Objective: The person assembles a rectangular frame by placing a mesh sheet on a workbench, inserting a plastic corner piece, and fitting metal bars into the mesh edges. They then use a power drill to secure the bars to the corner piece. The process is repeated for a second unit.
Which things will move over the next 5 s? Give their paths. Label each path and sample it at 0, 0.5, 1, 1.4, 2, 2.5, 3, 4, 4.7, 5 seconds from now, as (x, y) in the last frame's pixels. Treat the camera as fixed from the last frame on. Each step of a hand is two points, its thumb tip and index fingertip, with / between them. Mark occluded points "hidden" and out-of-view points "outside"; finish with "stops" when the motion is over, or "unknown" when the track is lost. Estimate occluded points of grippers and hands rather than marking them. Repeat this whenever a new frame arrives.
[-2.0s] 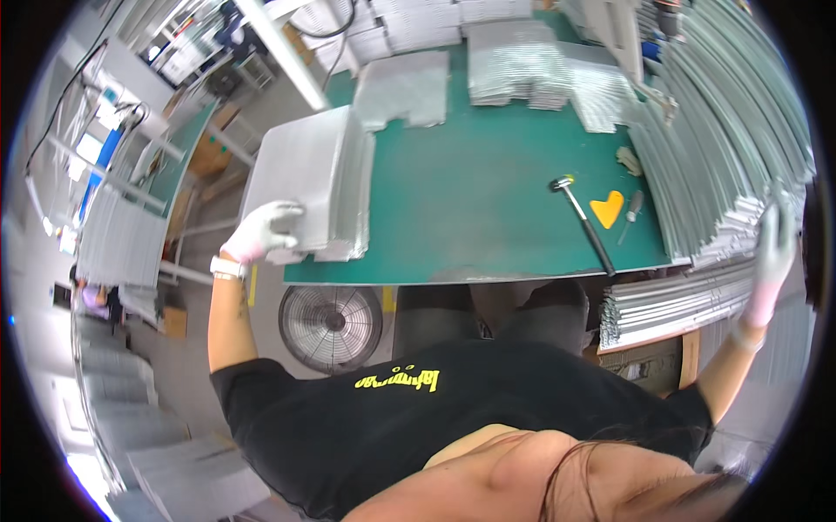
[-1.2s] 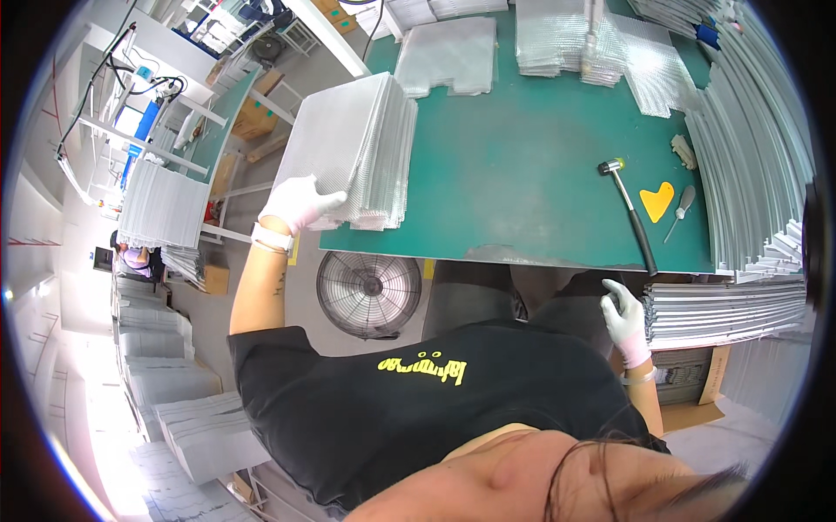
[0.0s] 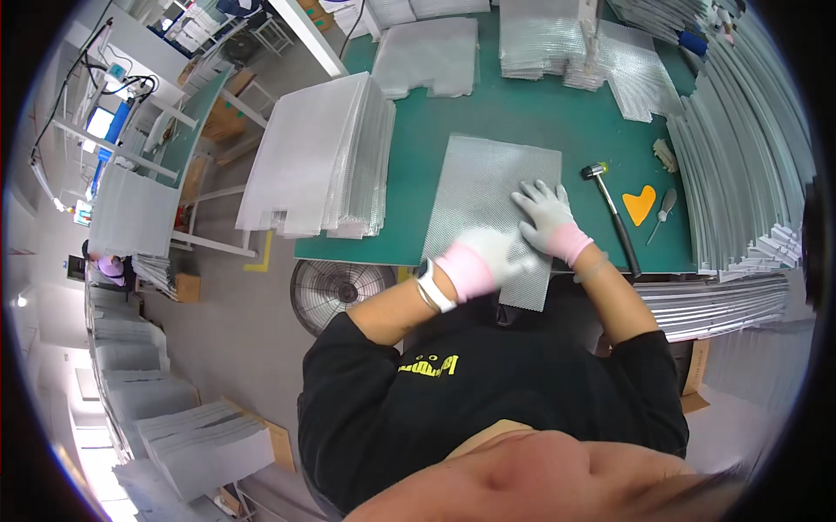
notched silver mesh sheet: (494, 215) (494, 205) (492, 188) (482, 180) hidden hidden hidden hidden hidden hidden
fine notched mesh sheet: (426, 57) (421, 56) (403, 45) (473, 137) (488, 184) (488, 185) (501, 180) stops
corrugated silver mesh sheet: (542, 31) (542, 31) (542, 31) (542, 31) (542, 31) (542, 31) (542, 31) (551, 32) (549, 27) (552, 9)
left hand: (532, 264)/(508, 240) (479, 207)/(464, 170) (477, 179)/(462, 144) (422, 208)/(399, 182) (445, 228)/(431, 201) (440, 228)/(424, 199) (458, 223)/(456, 193) stops
right hand: (523, 223)/(516, 193) (463, 71)/(477, 51) (443, 7)/outside (545, 227)/(544, 190) (536, 243)/(546, 211) (537, 240)/(547, 218) (594, 58)/(601, 57) (599, 43)/(600, 35) (590, 24)/(590, 22) (604, 3)/(595, 1)

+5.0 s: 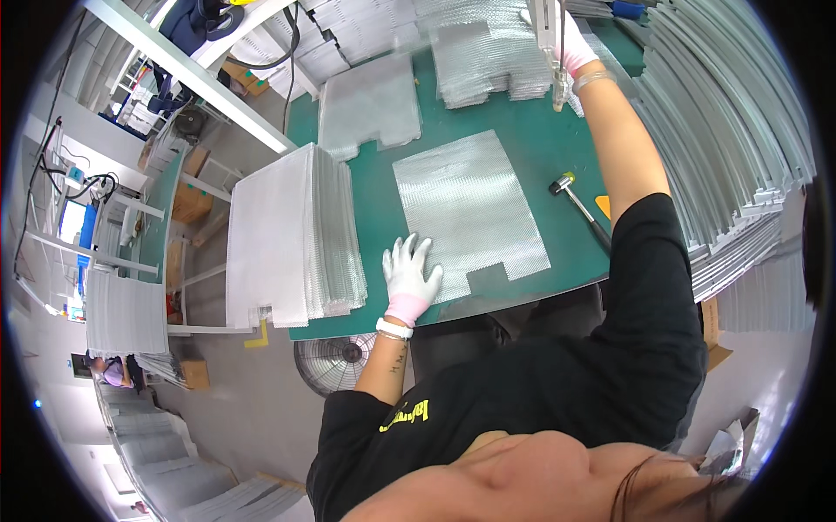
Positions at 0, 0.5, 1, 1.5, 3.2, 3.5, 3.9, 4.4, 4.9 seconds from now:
corrugated silver mesh sheet: (481, 29) (464, 91) (476, 68) (489, 32) (466, 214) stops
fine notched mesh sheet: (370, 104) (370, 104) (370, 104) (370, 104) (370, 104) (370, 104) (365, 105) (363, 109) (448, 194)
left hand: (439, 270)/(427, 242) (409, 242)/(380, 209) (438, 134)/(401, 109) (458, 51)/(430, 44) (443, 263)/(422, 237) (449, 260)/(436, 233) (457, 258)/(442, 230) (462, 260)/(440, 228) (440, 276)/(403, 250)
right hand: (532, 5)/(523, 6) (554, 127)/(563, 72) (545, 100)/(552, 58) (542, 28)/(540, 12) (527, 245)/(529, 214) (443, 168)/(438, 153) (402, 112)/(409, 90) (407, 50)/(401, 21) (541, 249)/(542, 215)

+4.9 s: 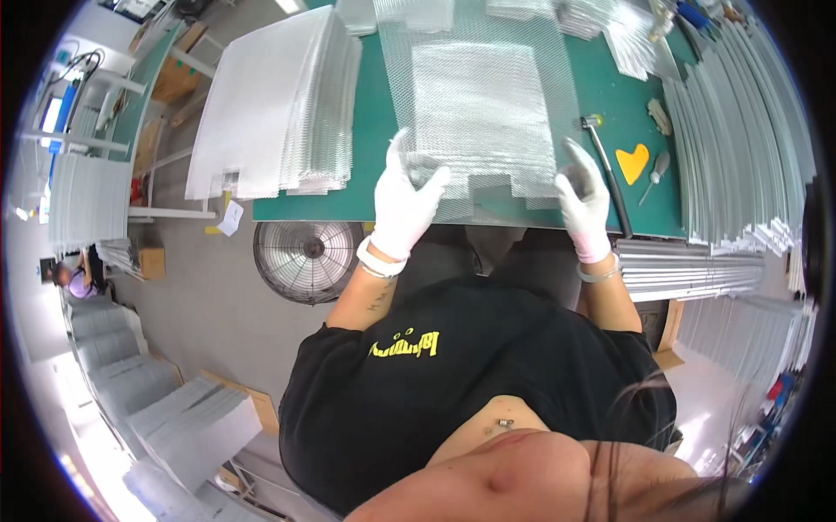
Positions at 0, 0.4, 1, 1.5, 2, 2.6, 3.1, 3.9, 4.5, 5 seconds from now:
fine notched mesh sheet: (477, 85) (483, 113) (478, 109) (483, 115) (483, 115) (483, 115) (483, 115) (483, 115) hidden hidden
coarse silver mesh sheet: (632, 39) (632, 39) (632, 39) (634, 37) (649, 42) (642, 20) (659, 8) (577, 51) (493, 93) (483, 112)
left hand: (443, 169)/(406, 134) (446, 155)/(408, 118) (442, 158)/(405, 119) (441, 164)/(423, 130) (443, 161)/(425, 127) (442, 162)/(424, 127) (440, 162)/(423, 128) (525, 167)/(530, 128) (451, 166)/(414, 119) (451, 170)/(425, 131)
right hand: (557, 176)/(567, 143) (540, 170)/(548, 144) (540, 173)/(542, 148) (616, 60)/(633, 65) (626, 54)/(646, 61) (629, 22)/(662, 25) (665, 8)/outside (589, 145)/(647, 127) (561, 180)/(591, 132) (540, 177)/(553, 150)

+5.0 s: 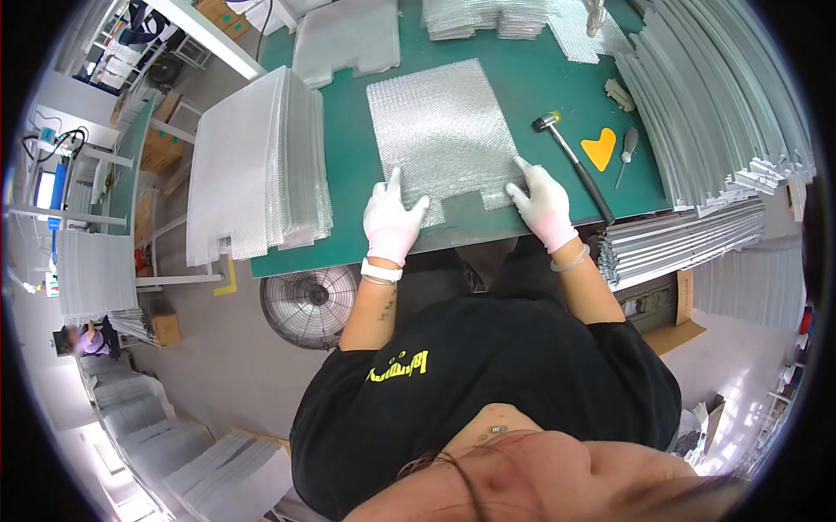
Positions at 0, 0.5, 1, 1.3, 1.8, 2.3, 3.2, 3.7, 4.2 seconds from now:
coarse silver mesh sheet: (441, 138) (446, 137) (455, 173) stops
olive-gray plastic latch piece: (619, 94) (619, 94) (612, 85) (547, 184) (455, 283) (482, 268) (481, 264) (472, 257) (471, 261)
left hand: (425, 200)/(394, 168) (420, 200)/(386, 164) (427, 234)/(407, 194) (387, 259)/(388, 268) (422, 251)/(428, 247) (444, 248)/(455, 244) (447, 249)/(454, 251) (464, 257)/(471, 259) (459, 263)/(474, 259)
right hand: (511, 187)/(518, 158) (529, 156)/(535, 146) (610, 91)/(619, 91) (555, 205)/(539, 184) (456, 276)/(463, 262) (488, 266)/(480, 257) (480, 263)/(483, 250) (487, 248)/(486, 240) (496, 243)/(493, 249)

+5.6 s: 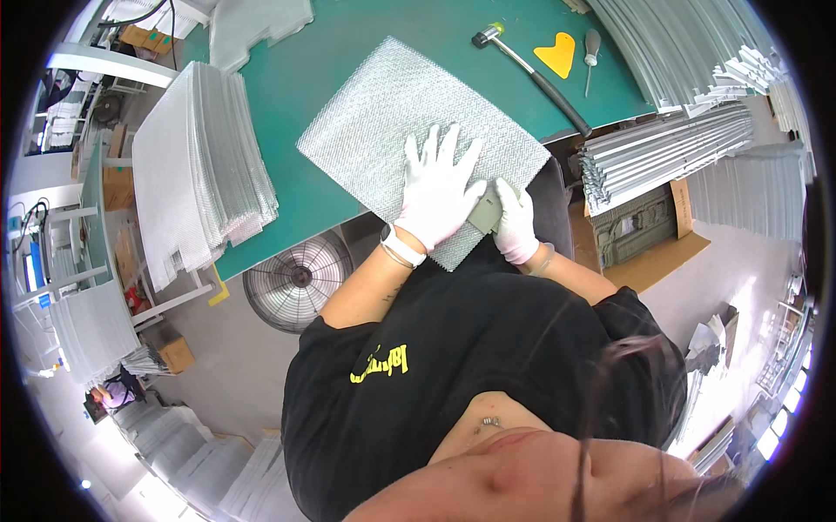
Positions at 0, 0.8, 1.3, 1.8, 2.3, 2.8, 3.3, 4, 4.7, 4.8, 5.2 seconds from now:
coarse silver mesh sheet: (418, 146) (419, 143) (407, 101) (407, 101) (407, 101) (407, 101) (407, 101) (410, 94) (392, 90) (391, 90) (399, 96)
olive-gray plastic latch piece: (486, 211) (485, 207) (466, 186) (446, 165) (446, 165) (446, 165) (446, 165) (449, 157) (405, 155) (405, 153) (398, 170)
bendable aluminum frame bar: hidden hidden hidden (665, 140) (507, 162) (429, 262) (455, 303) (493, 276) (534, 267) stops
left hand: (482, 183)/(476, 139) (481, 185)/(476, 140) (473, 196)/(487, 164) (494, 249)/(499, 234) (391, 201)/(408, 183) (184, 329)/(212, 319) (308, 245)/(346, 231) (361, 108)/(322, 110) (455, 165)/(477, 165) (458, 161)/(476, 167) (466, 159)/(487, 156)
right hand: (500, 179)/(490, 188) (499, 175)/(480, 185) (593, 155)/(588, 151) (591, 166)/(589, 163) (518, 215)/(508, 203) (610, 182)/(601, 181) (747, 157)/(732, 167) (476, 76)/(486, 71) (483, 141)/(485, 143) (489, 154)/(494, 154) (500, 168)/(499, 154)

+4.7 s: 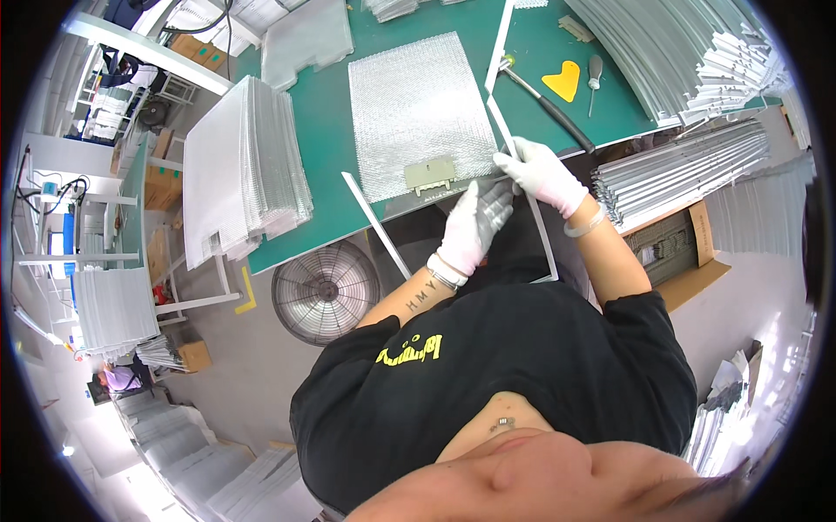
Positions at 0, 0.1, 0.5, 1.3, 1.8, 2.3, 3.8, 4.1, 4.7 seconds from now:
coarse silver mesh sheet: (419, 115) (419, 116) (425, 122) (414, 94) (418, 92) (422, 87) (378, 100) (280, 21) (317, 10)
olive-gray plastic latch piece: (430, 174) (430, 173) (423, 188) (421, 147) (425, 145) (432, 135) (425, 194) (342, 139) (384, 124)
bendable aluminum frame bar: (543, 278) (544, 277) (538, 279) (545, 262) (547, 263) (552, 268) (510, 286) (427, 250) (414, 192)
left hand: (473, 182)/(494, 184) (475, 180)/(493, 187) (482, 178)/(504, 177) (476, 119)/(493, 118) (474, 124)/(485, 122) (492, 112)/(492, 106) (331, 237)/(308, 206) (247, 196)/(234, 168) (322, 156)/(309, 141)
right hand: (495, 158)/(500, 162) (501, 170)/(507, 172) (512, 184)/(512, 172) (521, 178)/(514, 148) (522, 176)/(517, 148) (529, 185)/(524, 154) (514, 145)/(496, 110) (453, 67)/(470, 67) (464, 92)/(456, 64)

